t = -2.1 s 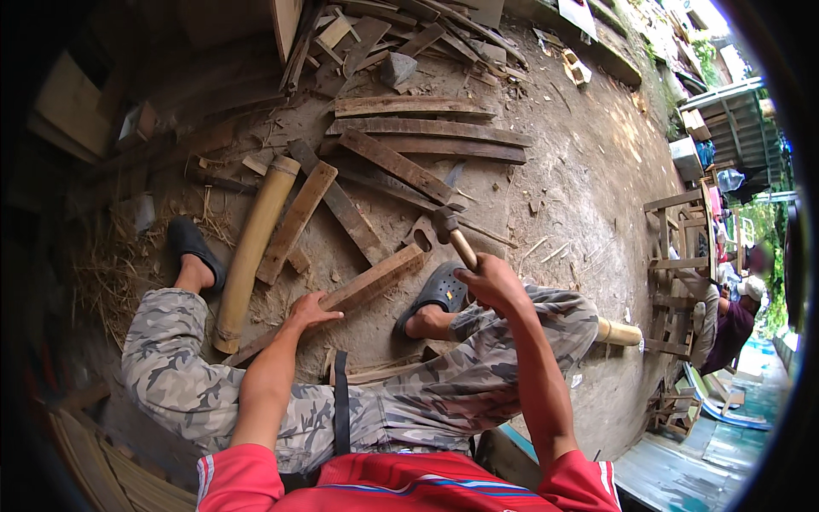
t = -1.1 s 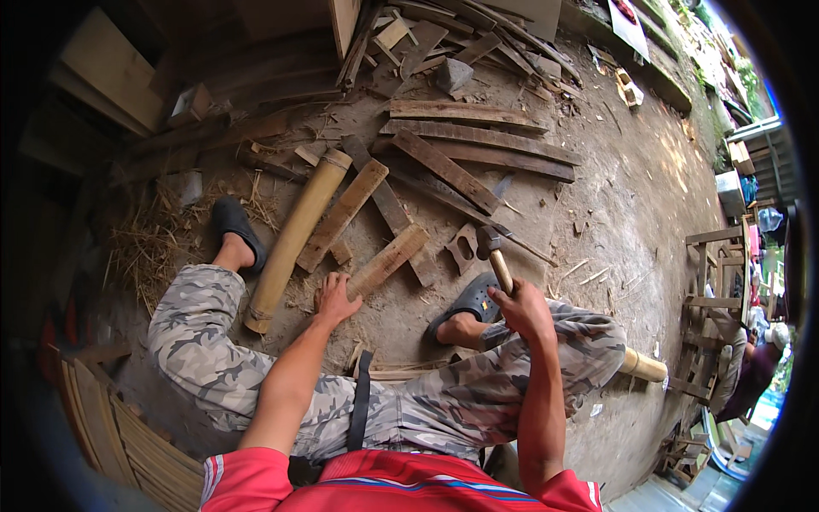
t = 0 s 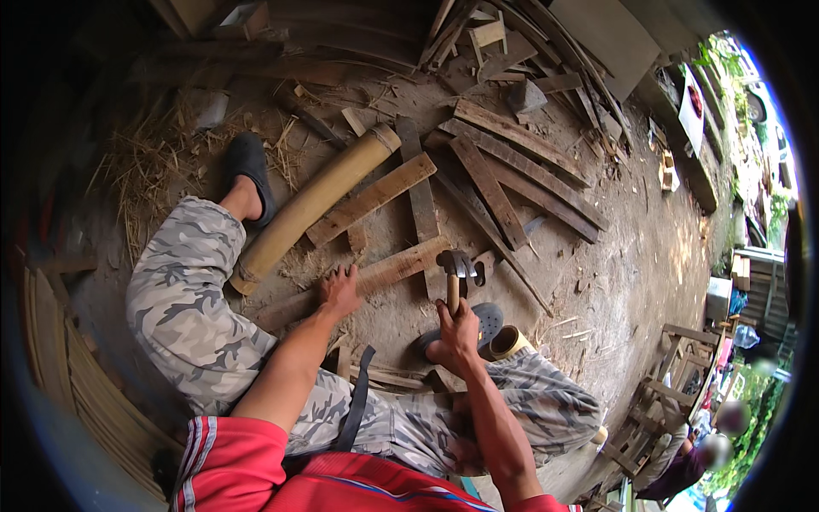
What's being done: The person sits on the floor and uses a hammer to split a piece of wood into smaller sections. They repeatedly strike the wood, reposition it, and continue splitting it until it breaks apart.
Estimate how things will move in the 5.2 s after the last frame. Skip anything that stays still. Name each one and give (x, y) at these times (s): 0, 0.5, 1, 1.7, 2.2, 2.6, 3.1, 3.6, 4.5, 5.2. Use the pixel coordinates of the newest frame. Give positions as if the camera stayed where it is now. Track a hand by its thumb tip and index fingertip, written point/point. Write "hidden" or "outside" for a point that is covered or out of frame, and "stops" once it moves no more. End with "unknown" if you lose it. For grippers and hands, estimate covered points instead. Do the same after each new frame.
claw hammer with wooden handle: (453, 289) (445, 298) (452, 302) (438, 301) (430, 298) (431, 303) (436, 279) (426, 303) (428, 313) (411, 306)
left hand: (359, 301)/(352, 265) (354, 305)/(352, 266) (350, 309)/(349, 268) (345, 308)/(343, 264) (336, 306)/(340, 264) stops
right hand: (439, 303)/(451, 312) (428, 305)/(434, 310) (433, 303)/(430, 312) (414, 296)/(410, 304) (409, 296)/(409, 306) (419, 283)/(416, 296) (413, 287)/(415, 298) (413, 305)/(416, 311) (417, 307)/(423, 305) (412, 314)/(418, 313)

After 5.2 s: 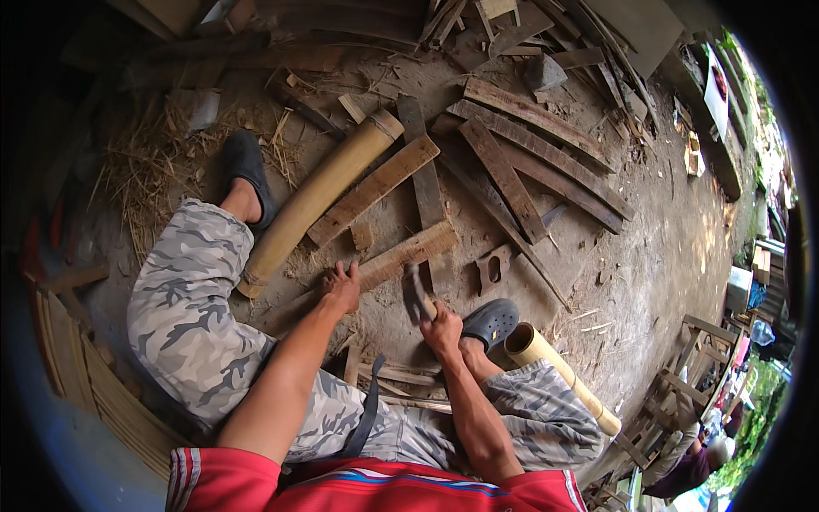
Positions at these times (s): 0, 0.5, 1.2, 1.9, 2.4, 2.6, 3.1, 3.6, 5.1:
claw hammer with wooden handle: (424, 305) (412, 321) (448, 287) (445, 285) (459, 275) (462, 297) (443, 283) (440, 288) (482, 273)
right hand: (425, 313)/(431, 312) (421, 315)/(423, 309) (438, 296)/(439, 300) (433, 299)/(434, 302) (441, 285)/(444, 291) (437, 286)/(443, 289) (431, 295)/(434, 299) (429, 299)/(433, 302) (459, 253)/(457, 265)

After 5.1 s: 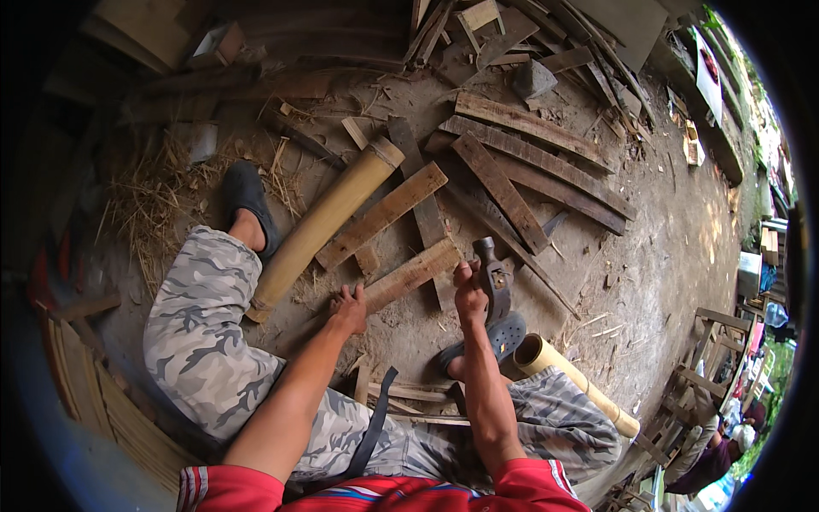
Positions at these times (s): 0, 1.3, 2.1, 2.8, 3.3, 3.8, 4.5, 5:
claw hammer with wooden handle: (486, 284) (454, 278) (548, 334) (553, 344) (544, 366) (539, 396) (551, 315) (527, 341)
long thick plank with nail holes: (371, 296) (377, 290) (377, 368) (377, 368) (377, 368) (377, 368) (377, 368) (380, 300)
left hand: (358, 324)/(354, 284) (393, 309)/(373, 277) (499, 312)/(509, 290) (501, 319)/(506, 302) (508, 326)/(519, 332) (510, 412)/(516, 388) (411, 228)/(414, 236) (381, 303)/(367, 271)
right hand: (462, 266)/(461, 278) (440, 272)/(444, 278) (544, 334)/(557, 330) (567, 335)/(577, 340) (553, 345)/(571, 355) (540, 352)/(562, 375) (560, 325)/(562, 324) (538, 354)/(541, 349)

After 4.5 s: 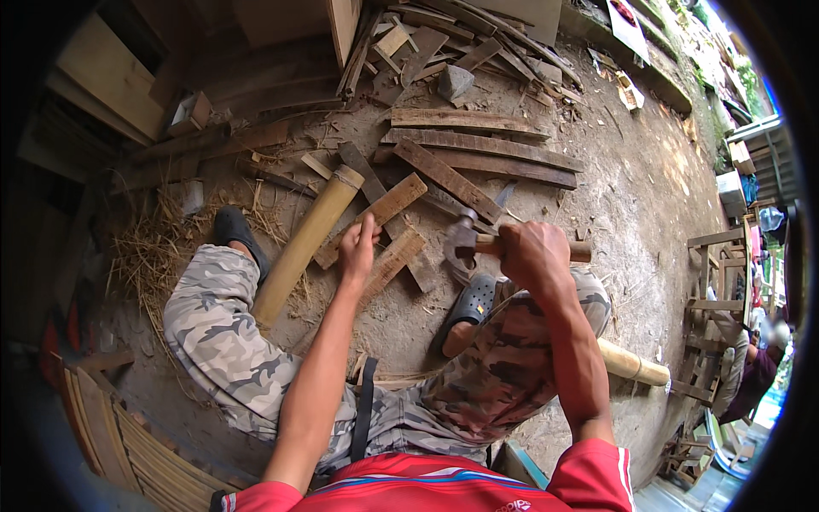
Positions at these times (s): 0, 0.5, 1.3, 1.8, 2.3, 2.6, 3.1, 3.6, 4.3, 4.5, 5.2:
claw hammer with wooden handle: (496, 246) (492, 283) (497, 277) (496, 280) (486, 279) (482, 275) (491, 267) (508, 294) (483, 268) (446, 258) (463, 285)
long thick plank with nail holes: (366, 287) (362, 290) (371, 224) (280, 216) (273, 228) (274, 215) (371, 200) (381, 278) (367, 286) (364, 284) (383, 278)
left hand: (366, 215)/(375, 227) (370, 305)/(351, 279) (357, 216)/(361, 213) (239, 217)/(247, 208) (237, 232)/(242, 225) (265, 207)/(262, 207) (362, 190)/(361, 190) (403, 263)/(388, 258) (386, 313)/(382, 281) (392, 314)/(380, 279) (370, 263)/(350, 268)
right hand: (507, 251)/(510, 251) (506, 291)/(509, 287) (516, 287)/(517, 285) (509, 292)/(515, 285) (498, 290)/(504, 283) (493, 285)/(500, 279) (497, 283)/(497, 274) (510, 306)/(523, 301) (492, 282)/(489, 276) (462, 275)/(461, 265) (468, 295)/(458, 287)

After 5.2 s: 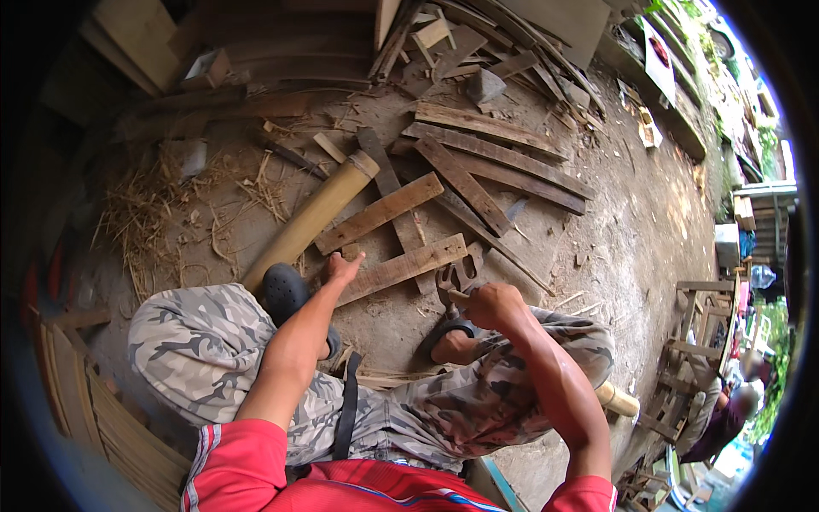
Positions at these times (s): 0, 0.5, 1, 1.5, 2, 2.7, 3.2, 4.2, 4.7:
claw hammer with wooden handle: (463, 301) (481, 308) (483, 311) (481, 323) (477, 302) (479, 306) (477, 304) (482, 317) (474, 330)
small wooden block: (349, 253) (352, 251) (377, 244) (375, 236) (404, 255) (417, 262) (377, 244) (369, 248) (366, 250)
thin dark wooden slat: (489, 238) (489, 238) (489, 238) (489, 238) (489, 238) (489, 238) (489, 238) (501, 242) (518, 124)
left hand: (362, 257)/(339, 259) (357, 250)/(342, 246) (371, 245)/(350, 250) (384, 238)/(365, 234) (398, 257)/(386, 239) (413, 279)/(409, 247) (385, 253)/(368, 227) (443, 218)/(446, 211) (479, 172)/(462, 167)
right hand: (467, 312)/(457, 301) (485, 323)/(497, 321) (487, 328)/(493, 324) (488, 336)/(491, 335) (485, 317)/(483, 316) (489, 321)/(486, 316) (488, 321)/(484, 317) (485, 332)/(491, 341) (483, 346)/(483, 343)

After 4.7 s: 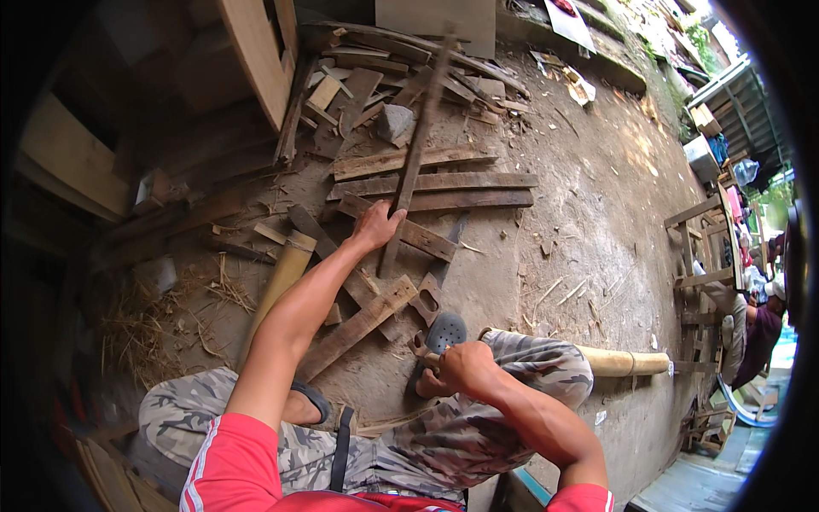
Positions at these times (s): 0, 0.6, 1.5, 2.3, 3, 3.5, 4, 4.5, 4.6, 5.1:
claw hammer with wooden handle: (435, 362) (433, 345) (422, 323) (397, 313) (400, 300) (396, 301) (394, 306) (382, 312) (383, 313) (390, 312)
thin dark wooden slat: (416, 154) (319, 257) (333, 262) (339, 264) (339, 266) (337, 271) (336, 267) (331, 257) (337, 264) (321, 254)
left hand: (403, 212)/(388, 212) (362, 301)/(358, 308) (377, 308)/(361, 297) (373, 298)/(357, 288) (376, 293)/(366, 296) (382, 300)/(367, 287) (393, 313)/(384, 310) stops
right hand: (446, 376)/(450, 372) (447, 359)/(452, 349) (433, 344)/(436, 326) (411, 310)/(431, 309) (414, 294)/(433, 294) (396, 293)/(411, 284) (390, 265)/(397, 271) (375, 274)/(386, 284) (384, 265)/(388, 277) (403, 249)/(375, 247)

